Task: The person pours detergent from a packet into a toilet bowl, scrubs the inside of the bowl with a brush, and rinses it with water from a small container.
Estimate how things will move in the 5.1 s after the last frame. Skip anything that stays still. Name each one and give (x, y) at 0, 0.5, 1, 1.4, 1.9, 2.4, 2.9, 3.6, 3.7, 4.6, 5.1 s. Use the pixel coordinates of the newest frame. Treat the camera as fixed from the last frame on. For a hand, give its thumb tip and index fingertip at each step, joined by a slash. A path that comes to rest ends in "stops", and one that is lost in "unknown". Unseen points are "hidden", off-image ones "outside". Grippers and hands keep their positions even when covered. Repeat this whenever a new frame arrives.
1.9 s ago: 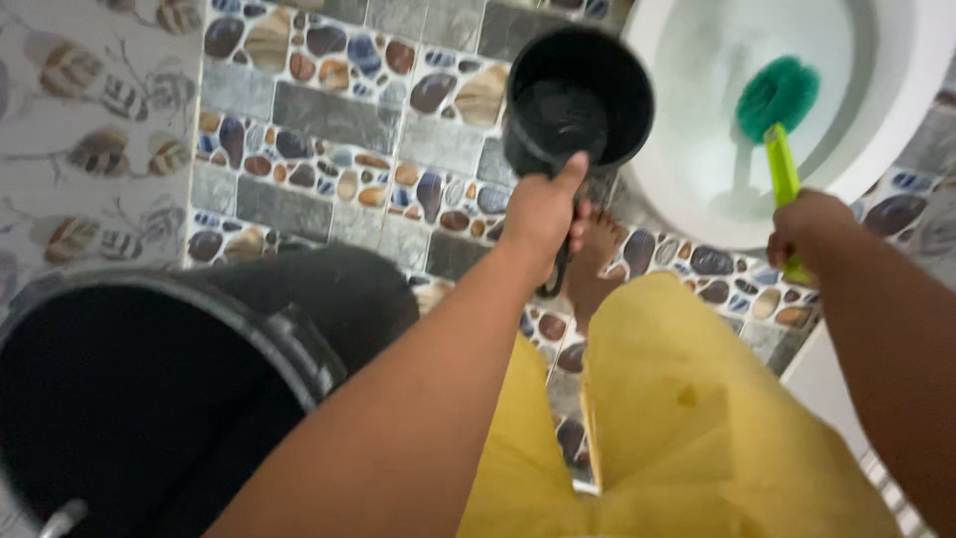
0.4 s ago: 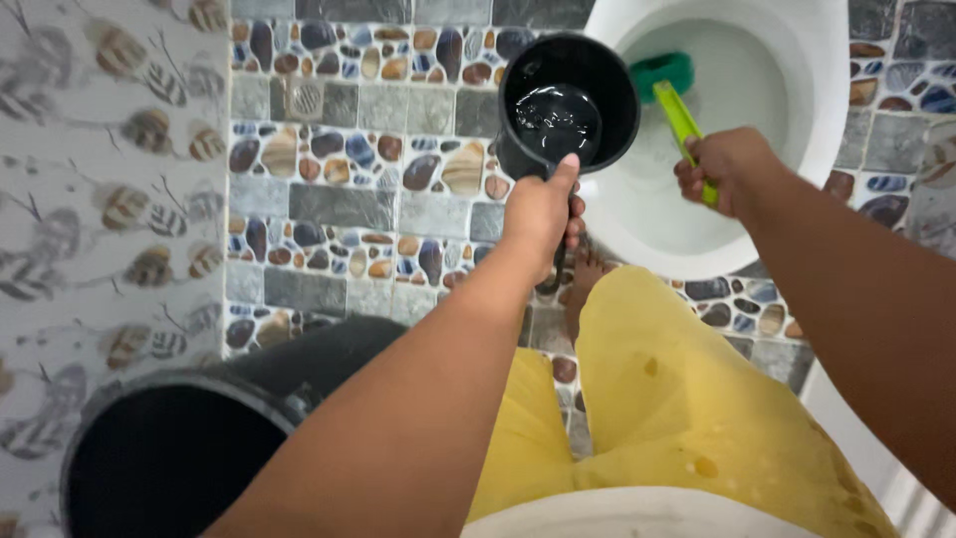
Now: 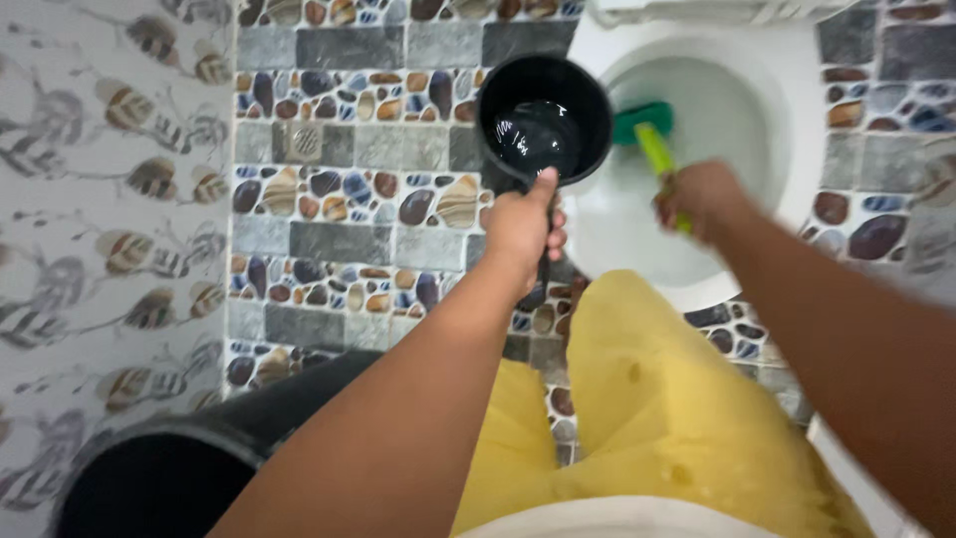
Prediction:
black plastic water dipper: (542, 129) (550, 122) (549, 123) (560, 119) (556, 130) (551, 126) (548, 128) (545, 147) (547, 149) (553, 157) (545, 157)
green toilet brush: (656, 152) (667, 151) (677, 142) (677, 142) (661, 141) (673, 155) (700, 159) (724, 226) (724, 233) (711, 226) (697, 218)
left hand: (552, 172)/(553, 206) (558, 166)/(564, 201) (554, 164)/(562, 201) (565, 165)/(570, 200) (562, 175)/(567, 211) (557, 169)/(560, 204) (554, 170)/(560, 205) (553, 186)/(557, 218) (557, 190)/(561, 221) (559, 194)/(563, 226) (551, 196)/(555, 225)
right hand: (659, 195)/(661, 189) (670, 181)/(667, 189) (682, 172)/(675, 171) (684, 164)/(677, 167) (670, 152)/(661, 155) (683, 171)/(682, 178) (720, 176)/(726, 192) (751, 257)/(752, 271) (755, 263)/(755, 273) (744, 270)/(737, 243) (728, 253)/(731, 266)

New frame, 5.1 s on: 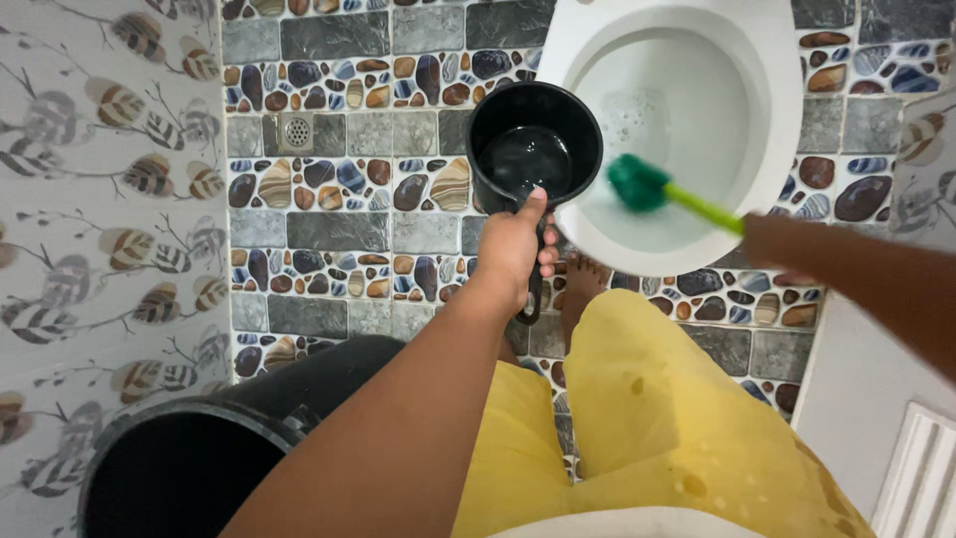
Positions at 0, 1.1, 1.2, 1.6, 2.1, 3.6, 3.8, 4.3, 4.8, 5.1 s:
black plastic water dipper: (533, 151) (530, 153) (530, 150) (526, 151) (528, 147) (522, 145) (520, 148) (517, 155) stops
green toilet brush: (693, 203) (725, 140) (715, 164) (706, 195) (624, 141) (670, 241) (745, 180) (651, 114) (617, 165) (745, 115)
left hand: (541, 191)/(547, 221) (537, 195)/(545, 227) (538, 192)/(545, 225) (533, 192)/(542, 222) (535, 189)/(545, 221) (532, 187)/(543, 218) (529, 187)/(540, 217) (527, 193)/(540, 223) (521, 185)/(534, 217) (524, 194)/(535, 226)
right hand: (725, 238)/(729, 251) (748, 190)/(757, 203) (745, 202)/(754, 214) (741, 229)/(754, 240) (642, 206)/(640, 211) (707, 279)/(734, 300) (754, 247)/(769, 261) (678, 139)/(669, 152) (644, 222)/(647, 224) (755, 269)/(767, 280)

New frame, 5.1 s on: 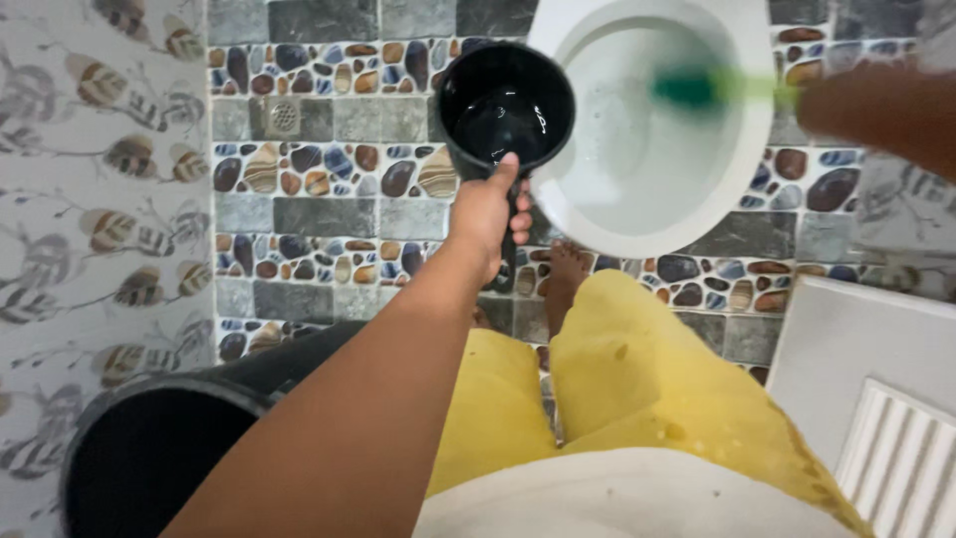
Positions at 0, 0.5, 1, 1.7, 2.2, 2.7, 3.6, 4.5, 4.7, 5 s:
black plastic water dipper: (505, 115) (497, 117) (513, 110) (524, 112) (506, 122) (496, 133) (572, 124) (670, 52) (604, 47) (499, 102)
green toilet brush: (738, 87) (656, 207) (729, 63) (748, 172) (662, 116) (684, 187) (675, 199) (692, 192) (696, 184) (726, 171)
left hand: (515, 156)/(526, 190) (507, 158)/(522, 187) (520, 153)/(529, 186) (527, 155)/(536, 189) (514, 161)/(525, 194) (517, 168)/(519, 202) (598, 203)/(589, 201) (635, 184)/(589, 116) (609, 169)/(556, 122) (557, 170)/(539, 182)
right hand: (742, 243)/(752, 255) (722, 217)/(732, 227) (712, 217)/(721, 225) (737, 179)/(762, 190) (691, 138)/(693, 157) (728, 212)/(729, 231) (698, 235)/(702, 255) (706, 230)/(703, 251) (706, 241)/(712, 257) (742, 245)/(748, 263)

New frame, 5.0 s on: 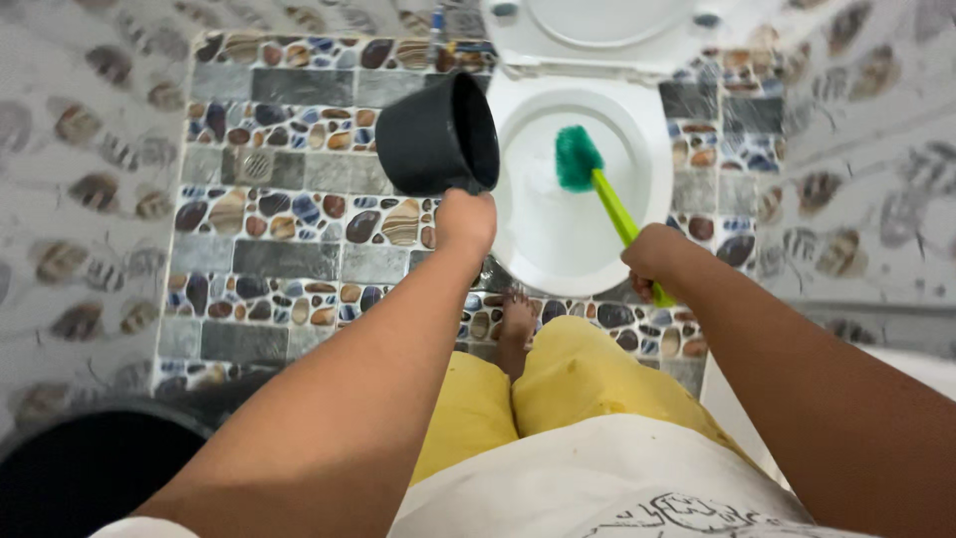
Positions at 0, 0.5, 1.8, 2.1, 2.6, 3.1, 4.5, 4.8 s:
black plastic water dipper: (438, 138) (343, 316) outside outside outside outside hidden outside
green toilet brush: (612, 205) (518, 295) outside outside stops
left hand: (483, 193)/(469, 204) (382, 346)/(393, 365) outside outside outside outside outside outside
right hand: (623, 256)/(628, 270) (552, 332)/(556, 325) outside outside outside outside outside/(415, 518) outside/(417, 526)

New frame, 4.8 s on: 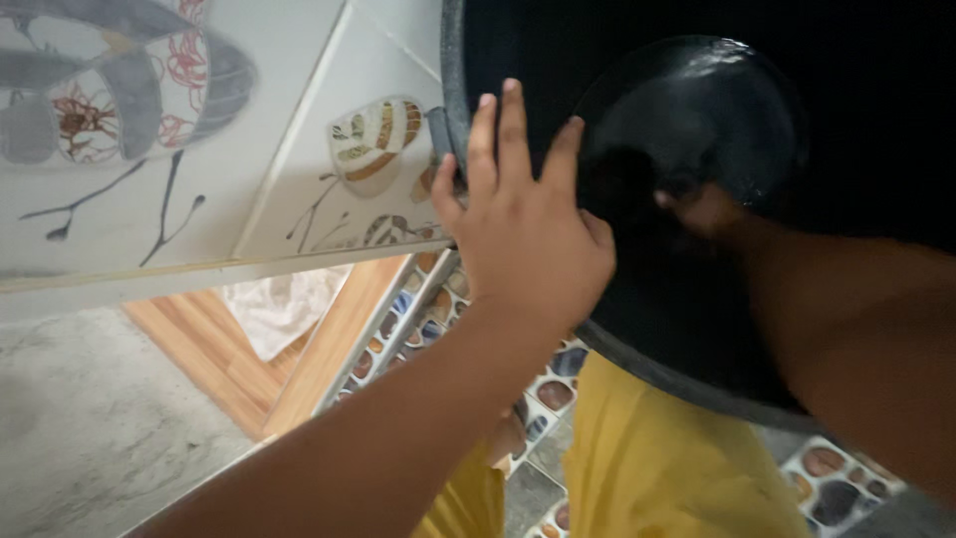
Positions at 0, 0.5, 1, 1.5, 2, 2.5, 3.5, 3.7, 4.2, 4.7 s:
black plastic water dipper: (620, 187) (621, 69) outside outside outside outside outside outside outside outside
left hand: (578, 221)/(570, 121) (589, 148)/(530, 43) outside outside outside outside outside outside outside outside
right hand: (641, 175)/(654, 191) (705, 97)/(715, 163) outside outside outside outside outside outside outside outside

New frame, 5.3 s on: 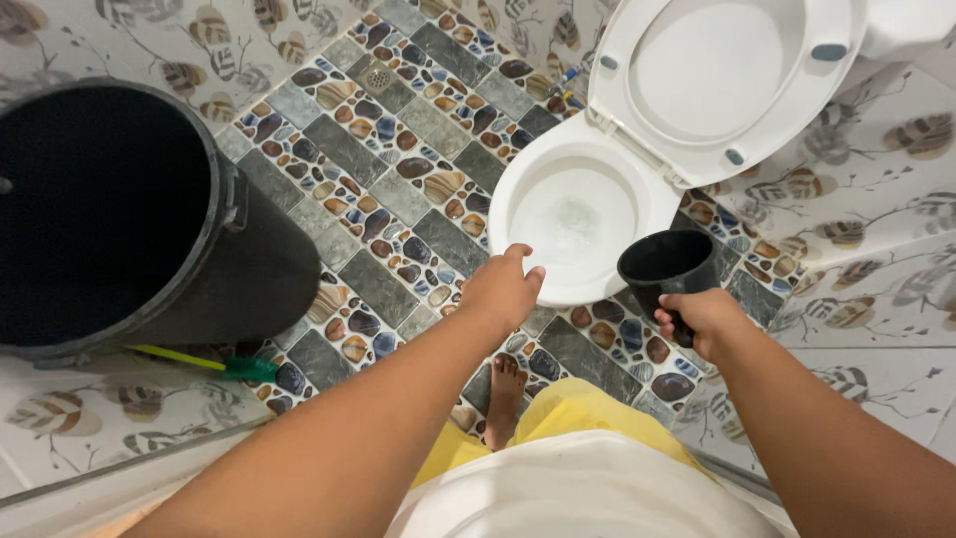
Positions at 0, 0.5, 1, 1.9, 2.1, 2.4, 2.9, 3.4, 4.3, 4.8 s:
black plastic water dipper: (671, 276) (680, 232) (767, 151) outside outside outside outside outside outside outside
green and blue detergent packet: hidden outside outside outside (888, 9) outside outside outside outside outside
left hand: (540, 270)/(524, 249) (554, 273)/(538, 255) (672, 199)/(665, 194) outside (849, 17)/(841, 6) outside outside outside outside outside
right hand: (664, 296)/(663, 304) (636, 294)/(637, 301) (757, 209)/(755, 217) outside outside outside (921, 2)/(910, 12) outside outside outside

